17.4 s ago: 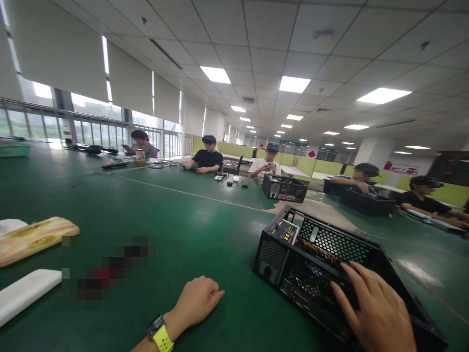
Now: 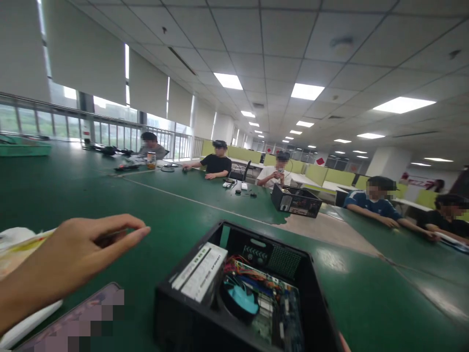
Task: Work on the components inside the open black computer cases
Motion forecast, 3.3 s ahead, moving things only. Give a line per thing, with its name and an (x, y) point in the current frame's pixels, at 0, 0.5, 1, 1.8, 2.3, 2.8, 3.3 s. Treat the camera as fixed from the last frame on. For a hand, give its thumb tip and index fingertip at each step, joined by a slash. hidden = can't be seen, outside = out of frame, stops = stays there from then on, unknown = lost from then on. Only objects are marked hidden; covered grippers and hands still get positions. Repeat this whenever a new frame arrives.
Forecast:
black computer case with yellow-labelled power supply: hidden hidden (457, 338) (388, 348) (377, 344) (347, 347) (347, 347)
black computer case with teal fan: (245, 293) (161, 218) stops
green RAM stick: hidden hidden hidden (304, 301) outside (347, 286) (338, 319)
left hand: (143, 237)/(138, 228) (263, 289)/(269, 308) (272, 313)/(266, 341) (326, 302)/(313, 315) outside (366, 259)/(373, 282) (326, 308)/(327, 304)
right hand: (305, 279)/(301, 262) outside/(218, 332) outside/(424, 326) outside/(352, 342) outside (391, 342)/(362, 310) (358, 351)/(362, 349)

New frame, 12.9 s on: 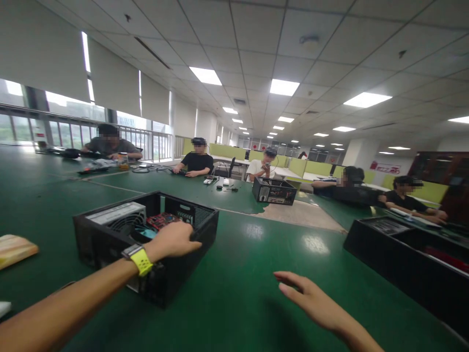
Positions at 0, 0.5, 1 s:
black computer case with teal fan: (149, 240) (206, 306) (258, 331)
red graphics card: (163, 222) (163, 222) (266, 329)
left hand: (202, 244)/(189, 242) outside/(175, 322) (266, 319)/(257, 312)
right hand: (280, 285)/(273, 274) (265, 325)/outside (296, 351)/(304, 351)

